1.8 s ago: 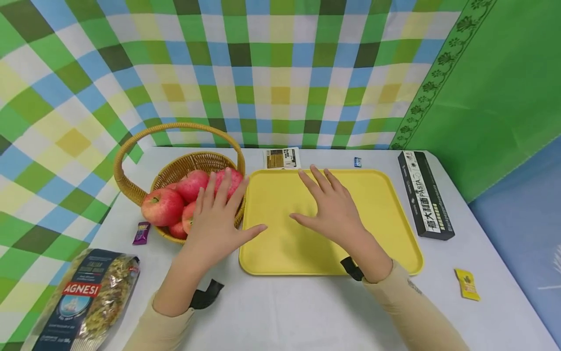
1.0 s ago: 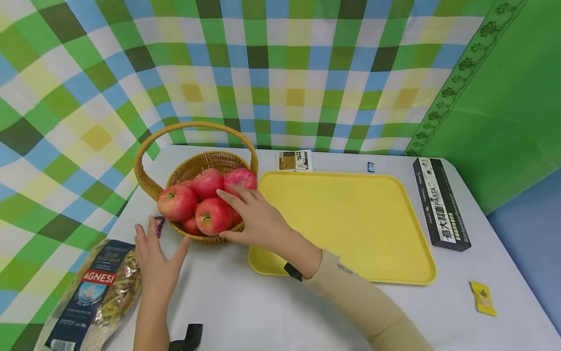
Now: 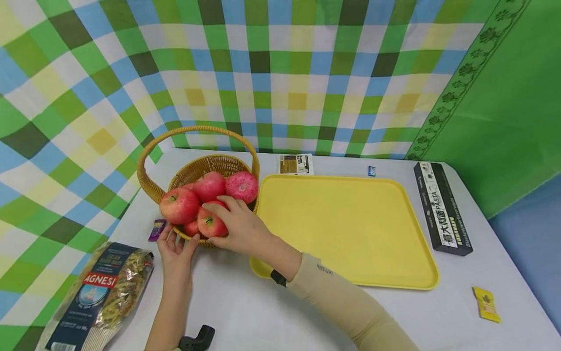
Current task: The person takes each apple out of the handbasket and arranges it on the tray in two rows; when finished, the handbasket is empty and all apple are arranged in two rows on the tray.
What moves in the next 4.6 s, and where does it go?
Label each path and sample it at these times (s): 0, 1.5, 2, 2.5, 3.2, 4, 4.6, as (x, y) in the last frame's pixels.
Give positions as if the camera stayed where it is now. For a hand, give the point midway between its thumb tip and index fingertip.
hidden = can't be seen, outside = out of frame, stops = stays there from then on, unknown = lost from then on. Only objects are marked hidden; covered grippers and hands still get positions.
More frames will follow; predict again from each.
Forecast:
red apple: (213, 220) (282, 184) (277, 185) stops
right hand: (211, 224) (286, 179) (280, 179) (281, 181) (278, 185) (243, 190) (243, 188)

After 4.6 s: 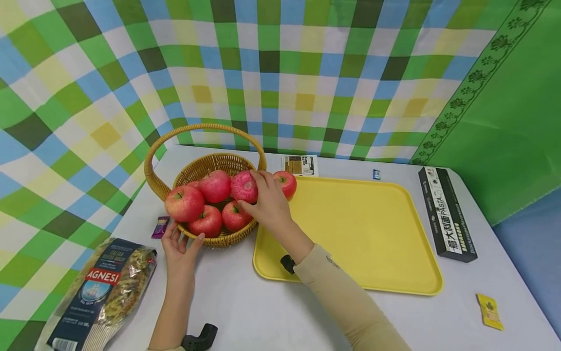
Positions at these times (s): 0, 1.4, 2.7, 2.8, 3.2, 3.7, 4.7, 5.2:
pink streaked apple: (245, 187) (325, 186) stops
right hand: (249, 188) (329, 185) (319, 173) (314, 174) (287, 177) (251, 184) (213, 181) (217, 180)

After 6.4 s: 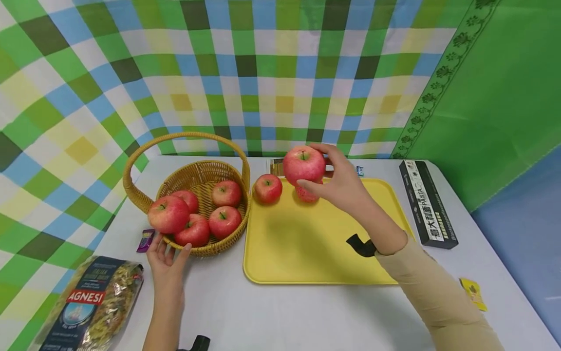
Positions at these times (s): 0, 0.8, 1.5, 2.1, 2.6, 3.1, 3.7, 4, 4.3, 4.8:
red apple: (304, 166) (352, 190) stops
red apple: (168, 214) (168, 214) (168, 214) (168, 214) (168, 214) (168, 214) (169, 213) (168, 213) (169, 211) (188, 204)
right hand: (307, 164) (359, 185) (355, 186) (361, 174) (318, 162) (237, 180) (174, 205) (169, 208) (170, 209) (193, 202)

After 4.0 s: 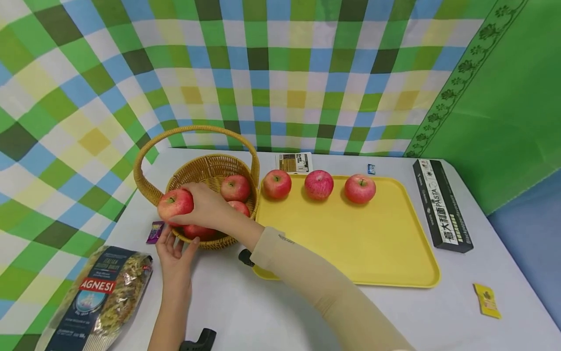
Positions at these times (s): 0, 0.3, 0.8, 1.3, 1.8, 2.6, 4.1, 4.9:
red apple: (177, 207) (177, 206) (197, 199) (257, 183) (359, 168) (401, 189) stops
right hand: (177, 202) (179, 204) (201, 197) (265, 184) (368, 169) (412, 186) (406, 166) (317, 173)

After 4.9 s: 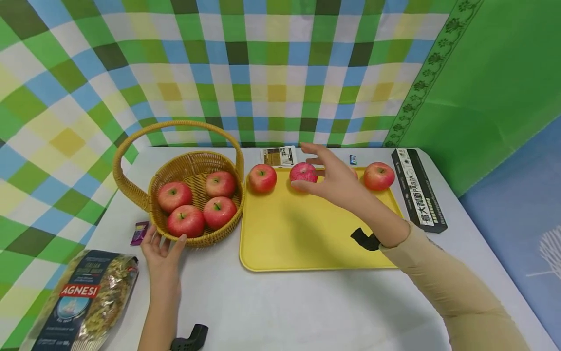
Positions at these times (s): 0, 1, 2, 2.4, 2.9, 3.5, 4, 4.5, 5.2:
red apple: (186, 222) (186, 222) (184, 220) (184, 220) (182, 210) (220, 199) (262, 213) (264, 220) (261, 221)
right hand: (300, 164) (193, 207) (181, 218) (183, 218) (180, 207) (223, 195) (264, 212) (265, 220) (263, 218)

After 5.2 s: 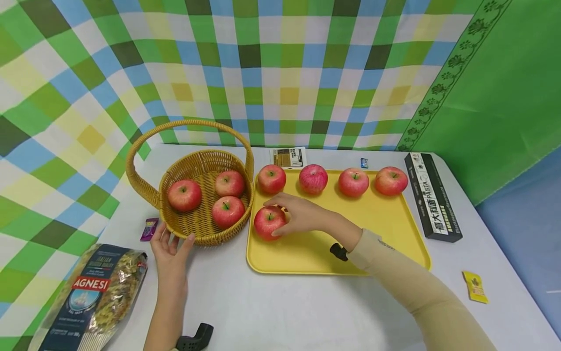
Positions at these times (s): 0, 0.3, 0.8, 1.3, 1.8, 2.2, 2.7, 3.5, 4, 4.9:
red apple: (228, 212) (228, 212) (228, 212) (226, 212) (226, 213) (224, 211) (239, 196) (320, 214) (319, 218) (320, 218)
right hand: (272, 220) (272, 208) (237, 203) (224, 211) (221, 216) (221, 212) (233, 197) (316, 214) (315, 219) (315, 213)

